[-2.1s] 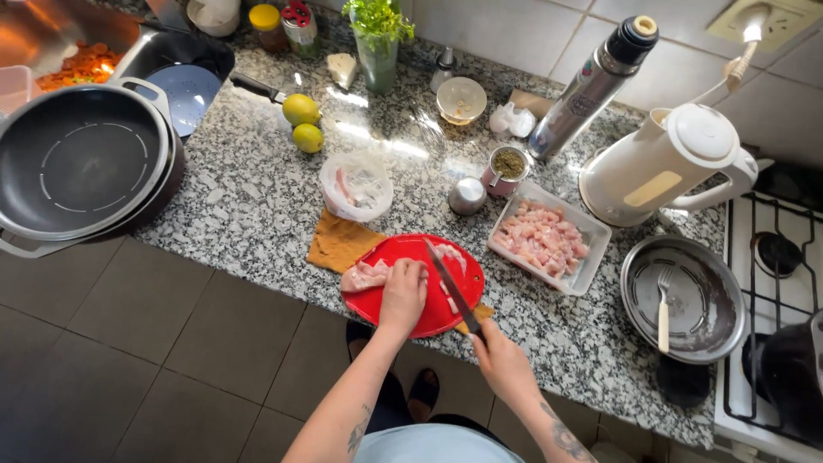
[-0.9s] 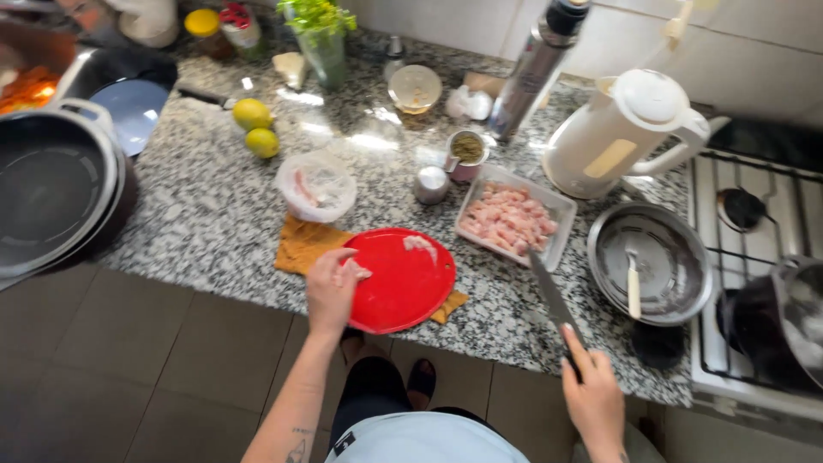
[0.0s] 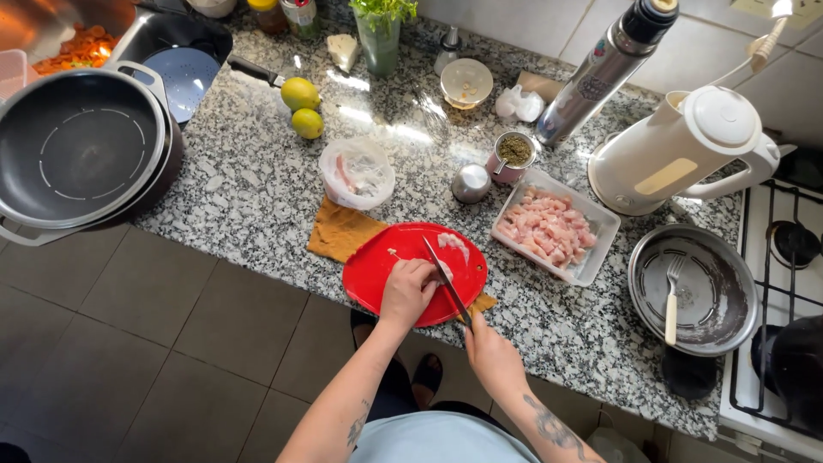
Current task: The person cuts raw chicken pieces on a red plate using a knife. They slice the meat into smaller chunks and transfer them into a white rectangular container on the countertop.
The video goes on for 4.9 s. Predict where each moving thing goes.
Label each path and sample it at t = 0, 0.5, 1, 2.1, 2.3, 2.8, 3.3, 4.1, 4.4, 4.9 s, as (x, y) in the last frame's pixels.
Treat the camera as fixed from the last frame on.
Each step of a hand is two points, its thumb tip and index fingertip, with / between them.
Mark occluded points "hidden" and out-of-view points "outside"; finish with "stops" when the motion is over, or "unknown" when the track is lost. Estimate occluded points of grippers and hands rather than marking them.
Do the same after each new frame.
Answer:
black-handled kitchen knife: (454, 293) (448, 270) (459, 301) (436, 291) (421, 263) (481, 292) (533, 298) (453, 306) (482, 291) (544, 334)
large raw chicken piece: (422, 271) (383, 253) (384, 266) (378, 265) (379, 265) (381, 268) (381, 268) (388, 266) (383, 253) (389, 257)
left hand: (433, 281)/(436, 274) (402, 271)/(401, 248) (436, 278)/(434, 272) (418, 283)/(416, 275) (419, 284)/(416, 276) (429, 281)/(423, 260) (506, 264)/(514, 227) (391, 279)/(396, 266) (415, 257)/(411, 241) (424, 255)/(417, 257)
right hand: (465, 334)/(473, 320) (456, 306)/(465, 304) (471, 346)/(480, 341) (451, 333)/(458, 322) (432, 304)/(440, 297) (492, 320)/(495, 324) (535, 325)/(529, 327) (487, 349)/(476, 321) (508, 343)/(503, 310) (555, 385)/(554, 356)

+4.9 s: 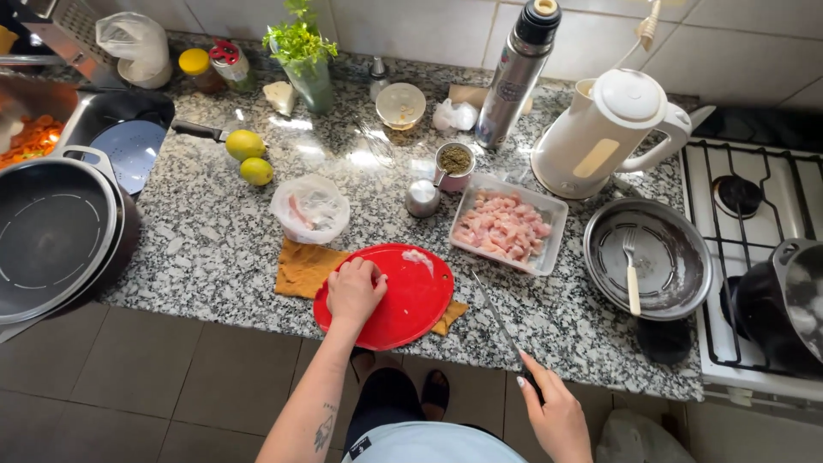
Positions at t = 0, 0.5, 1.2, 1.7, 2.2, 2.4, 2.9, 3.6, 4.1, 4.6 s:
black-handled kitchen knife: (505, 332) (486, 335) (421, 317) (429, 313) (403, 318) (401, 315) (397, 310) (378, 288) (419, 290) (416, 312)
large raw chicken piece: (351, 285) (357, 289) (379, 299) (371, 305) (385, 304) (383, 303) (381, 304) (345, 294) (327, 299) (327, 299)
left hand: (381, 278)/(375, 280) (353, 276)/(356, 261) (372, 314)/(373, 305) (346, 303)/(351, 299) (383, 316)/(378, 306) (381, 313)/(377, 305) (380, 308)/(376, 297) (352, 303)/(351, 304) (383, 300)/(386, 297) (390, 301)/(389, 297)
right hand: (522, 380)/(519, 351) (503, 376)/(499, 347) (447, 360)/(445, 335) (452, 359)/(452, 334) (428, 362)/(431, 344) (426, 358)/(432, 342) (422, 351)/(427, 333) (398, 329)/(407, 313) (433, 331)/(440, 318) (437, 355)/(444, 339)

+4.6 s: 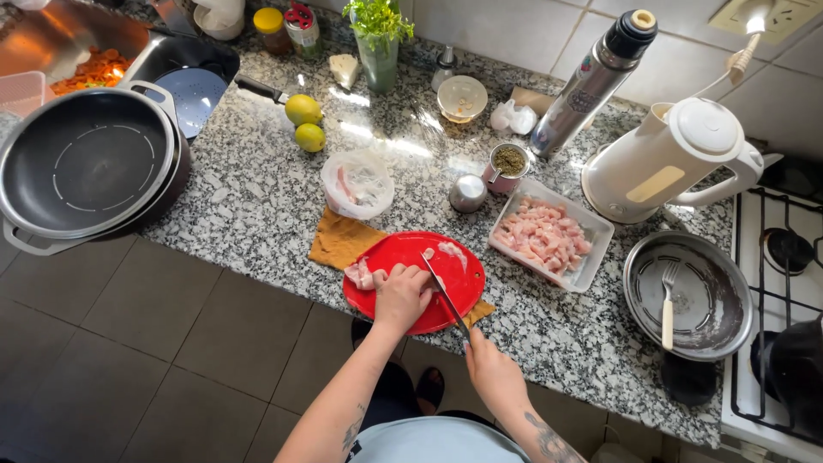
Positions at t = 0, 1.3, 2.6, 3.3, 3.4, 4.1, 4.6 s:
black-handled kitchen knife: (450, 304) (430, 293) (435, 295) (488, 338) (520, 323) (616, 335) (494, 351)
large raw chicken piece: (360, 274) (360, 274) (360, 274) (360, 274) (360, 274) (360, 274) (377, 279)
left hand: (427, 288)/(426, 284) (413, 282)/(407, 278) (408, 286)/(403, 283) (474, 269)/(472, 258) (519, 257)/(522, 239) (453, 272)/(458, 252) (371, 276)/(368, 277)
right hand: (464, 349)/(474, 335) (445, 341)/(454, 328) (452, 340)/(460, 329) (487, 345)/(480, 341) (521, 338)/(516, 329) (619, 392)/(630, 359) (491, 377)/(493, 343)

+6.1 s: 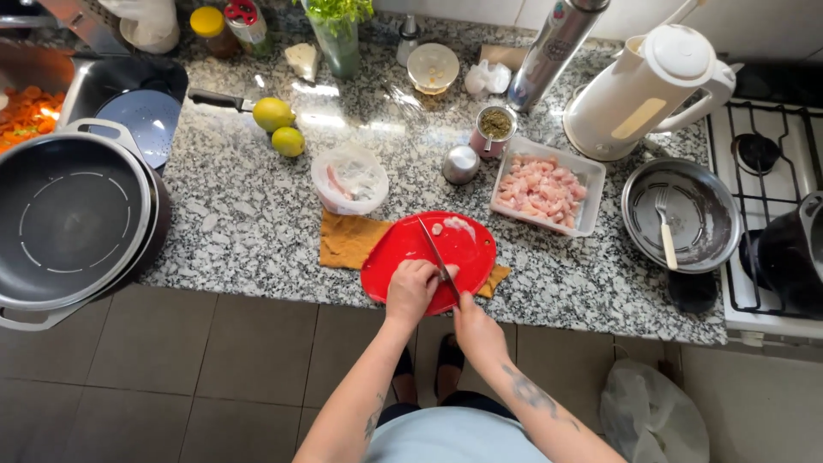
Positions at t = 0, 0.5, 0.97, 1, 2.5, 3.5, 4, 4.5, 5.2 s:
black-handled kitchen knife: (442, 266) (475, 265) (469, 288) (470, 286) (448, 275) (448, 272) (444, 267) (445, 268) (473, 318)
large raw chicken piece: (437, 271) (433, 274) (399, 281) (400, 279) (424, 270) (429, 268) (430, 268) (431, 269) (401, 279)
right hand: (454, 312)/(464, 304) (484, 308)/(490, 295) (487, 334)/(492, 323) (487, 335)/(492, 322) (468, 321)/(474, 301) (459, 316)/(468, 308) (454, 311)/(463, 295) (454, 306)/(463, 292) (486, 338)/(476, 303)

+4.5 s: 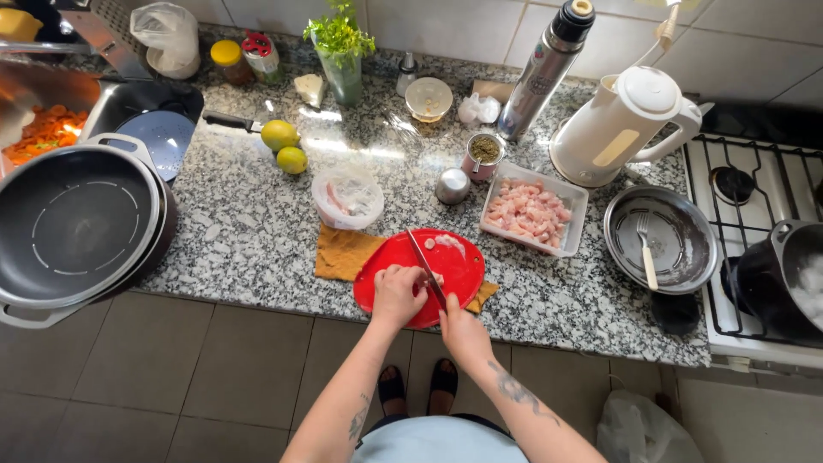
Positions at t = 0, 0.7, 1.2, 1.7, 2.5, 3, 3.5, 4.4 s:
black-handled kitchen knife: (432, 278) (457, 323) (556, 270) (547, 305) (458, 292) (445, 305) (439, 304) (457, 271)
large raw chicken piece: (419, 279) (391, 288) (391, 288) (401, 284) (401, 290) (411, 281) (409, 282) (423, 286)
left hand: (422, 291)/(423, 281) (418, 286)/(421, 273) (480, 254)/(489, 224) (396, 303)/(398, 294) (398, 306)/(396, 299) (418, 285)/(412, 282) (414, 284)/(410, 279) (431, 287)/(425, 280)
right hand: (440, 314)/(450, 301) (468, 342)/(460, 309) (554, 281)/(559, 252) (556, 358)/(558, 321) (481, 328)/(473, 296) (467, 346)/(468, 323) (458, 344)/(466, 333) (466, 309)/(476, 292)

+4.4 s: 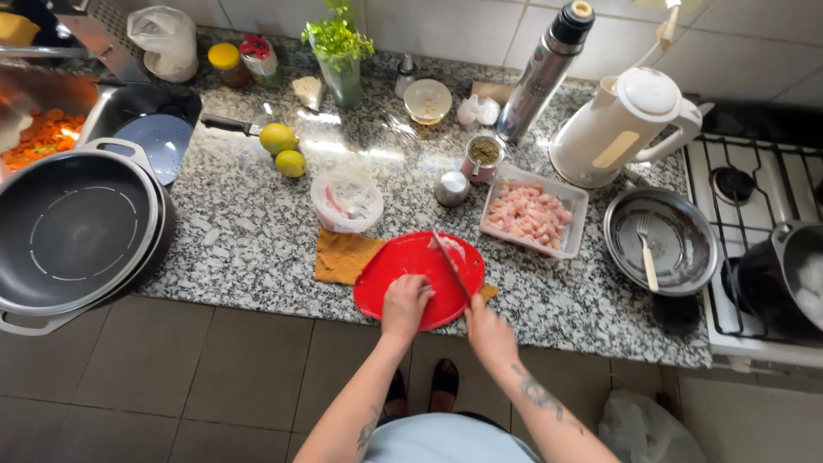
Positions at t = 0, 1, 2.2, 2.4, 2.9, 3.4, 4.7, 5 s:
black-handled kitchen knife: (457, 275) (433, 279) (423, 280) (439, 303) (486, 291) (490, 332) (495, 335) (453, 327)
large raw chicken piece: (423, 291) hidden (415, 284) (423, 279) (446, 268) hidden (418, 289) (407, 292)
left hand: (431, 292)/(425, 285) (428, 294)/(429, 288) (420, 291)/(416, 284) (414, 276)/(408, 275) (441, 281)/(448, 272) (430, 291)/(428, 292) (423, 287)/(418, 280) (397, 307)/(400, 279)
right hand: (466, 313)/(477, 296) (446, 322)/(453, 306) (435, 319)/(443, 305) (455, 347)/(465, 336) (495, 335)/(505, 318) (507, 373)/(515, 373) (518, 360)/(508, 332) (470, 346)/(457, 317)

